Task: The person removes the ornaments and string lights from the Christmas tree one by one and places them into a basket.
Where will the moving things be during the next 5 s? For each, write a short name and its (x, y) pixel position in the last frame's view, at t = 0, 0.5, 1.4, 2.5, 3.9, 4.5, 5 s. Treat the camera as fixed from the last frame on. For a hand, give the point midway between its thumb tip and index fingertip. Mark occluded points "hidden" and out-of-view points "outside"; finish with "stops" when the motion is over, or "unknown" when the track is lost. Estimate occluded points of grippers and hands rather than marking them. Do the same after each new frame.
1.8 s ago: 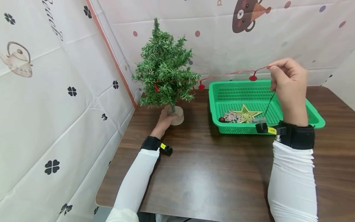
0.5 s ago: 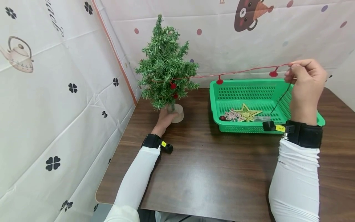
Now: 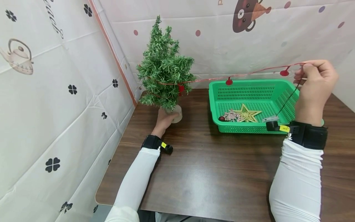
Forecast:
red string lights: (250, 73) (254, 74) (250, 76) (246, 84) (203, 92) stops
right hand: (309, 63) (311, 63) (309, 65) (309, 72) (278, 109) (269, 104) (212, 90)

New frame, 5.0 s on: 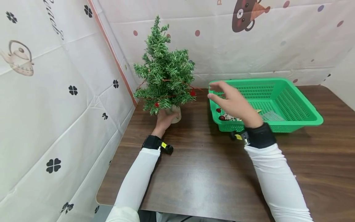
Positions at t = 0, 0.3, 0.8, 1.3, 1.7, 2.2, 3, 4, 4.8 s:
red string lights: (194, 91) (195, 91) (194, 87) (195, 92) (194, 99) (199, 91) (205, 82) (207, 85) (213, 93)
left hand: (176, 113) (176, 114) (174, 110) (177, 109) (173, 108) (172, 107) (177, 107) (175, 110) (173, 107)
right hand: (211, 90) (201, 92) (204, 87) (204, 93) (204, 98) (210, 89) (218, 81) (220, 83) (227, 88)

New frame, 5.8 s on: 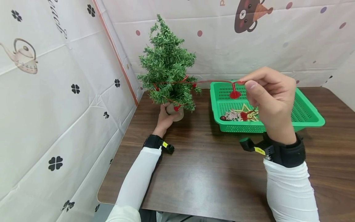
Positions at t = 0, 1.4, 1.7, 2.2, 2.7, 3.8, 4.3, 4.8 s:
red string lights: (232, 84) (243, 69) (238, 75) (217, 95) (208, 96) (199, 96) (199, 95) (200, 92)
right hand: (246, 80) (287, 59) (278, 68) (252, 100) (239, 118) (203, 99) (207, 97) (208, 93)

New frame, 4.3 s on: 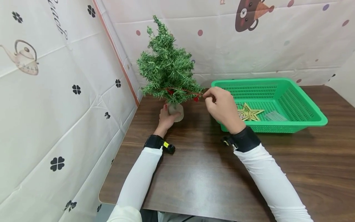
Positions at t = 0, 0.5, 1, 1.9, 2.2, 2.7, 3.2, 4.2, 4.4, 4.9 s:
red string lights: (200, 95) (201, 91) (201, 90) (199, 97) (201, 97) (208, 91) (208, 99) (204, 113) (204, 118) (214, 107)
right hand: (208, 97) (209, 92) (208, 92) (207, 99) (208, 98) (217, 92) (216, 100) (214, 115) (214, 118) (227, 109)

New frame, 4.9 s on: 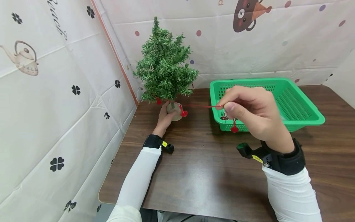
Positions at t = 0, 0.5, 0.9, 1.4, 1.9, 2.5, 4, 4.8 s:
red string lights: (213, 107) (221, 101) (232, 89) (242, 74) (252, 70) (247, 70) (207, 103) (191, 103)
right hand: (225, 107) (238, 100) (261, 86) (283, 69) (311, 59) (318, 45) (225, 108) (193, 104)

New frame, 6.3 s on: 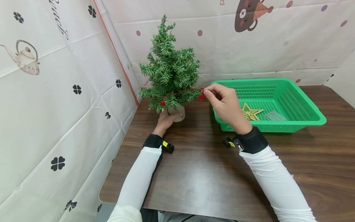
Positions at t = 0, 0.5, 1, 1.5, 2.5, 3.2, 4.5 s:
red string lights: (201, 95) (204, 94) (209, 92) (217, 86) (225, 83) (231, 82) (237, 78)
right hand: (205, 93) (208, 92) (214, 88) (222, 83) (231, 79) (238, 77) (245, 74)

